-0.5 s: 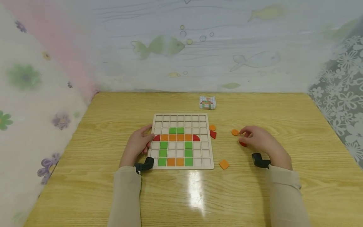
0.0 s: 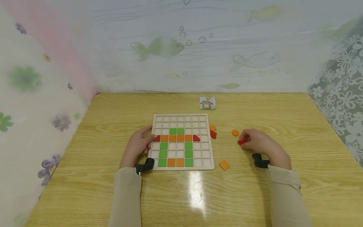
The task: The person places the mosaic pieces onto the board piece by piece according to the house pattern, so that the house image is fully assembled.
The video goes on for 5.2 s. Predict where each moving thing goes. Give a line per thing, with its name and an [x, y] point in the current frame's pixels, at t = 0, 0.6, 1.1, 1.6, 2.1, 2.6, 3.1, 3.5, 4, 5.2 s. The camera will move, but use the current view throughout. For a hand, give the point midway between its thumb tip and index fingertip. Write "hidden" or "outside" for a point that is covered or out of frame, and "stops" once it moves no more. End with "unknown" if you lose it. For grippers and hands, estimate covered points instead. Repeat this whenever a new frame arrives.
red quarter-circle tile: [242, 143] [223, 135] [194, 130] [171, 125] [166, 128] [164, 131] stops
right hand: [239, 144] [219, 137] [191, 131] [168, 127] [163, 127] [162, 130] [163, 130] [168, 126] [186, 129] [210, 135]

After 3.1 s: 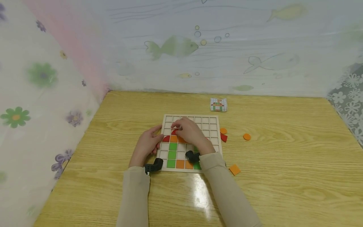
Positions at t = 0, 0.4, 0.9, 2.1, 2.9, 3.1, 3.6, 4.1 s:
right hand: [172, 130] [178, 127] [197, 130] [221, 138] [221, 139] [221, 139] [221, 138] [218, 135]

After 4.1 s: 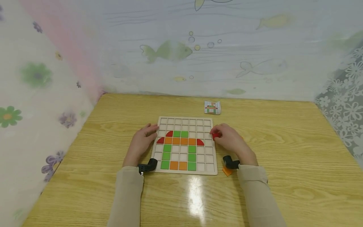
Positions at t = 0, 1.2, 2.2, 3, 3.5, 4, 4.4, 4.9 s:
red quarter-circle tile: [216, 135] [198, 133] [192, 135] stops
right hand: [211, 136] [194, 131] [191, 134] [204, 137] [213, 146] [221, 161] [224, 170] [223, 166]

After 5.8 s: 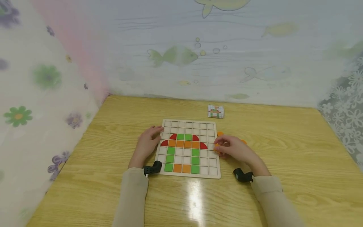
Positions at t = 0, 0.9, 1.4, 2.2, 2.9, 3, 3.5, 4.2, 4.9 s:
orange square tile: [217, 148] [203, 133] [196, 128] [189, 131] stops
orange round tile: [220, 134] [220, 134] [220, 134] [220, 134] [220, 134] [220, 134] [221, 134] [221, 134] [215, 127]
right hand: [213, 147] [199, 130] [194, 126] [188, 128] [191, 127] [195, 126] [210, 128] [218, 134] [211, 127]

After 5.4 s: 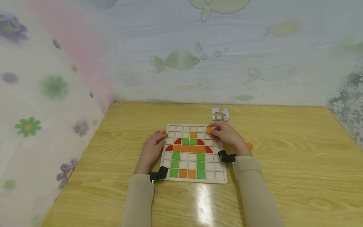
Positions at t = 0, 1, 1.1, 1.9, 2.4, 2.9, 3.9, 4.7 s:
orange round tile: [209, 130] [193, 129] stops
orange round tile: [250, 146] [250, 146] [250, 146] [250, 146] [250, 146] [250, 146] [249, 140] [220, 133]
right hand: [207, 129] [192, 127] [193, 127] [200, 125] [223, 134] [244, 140] [244, 140] [217, 132]

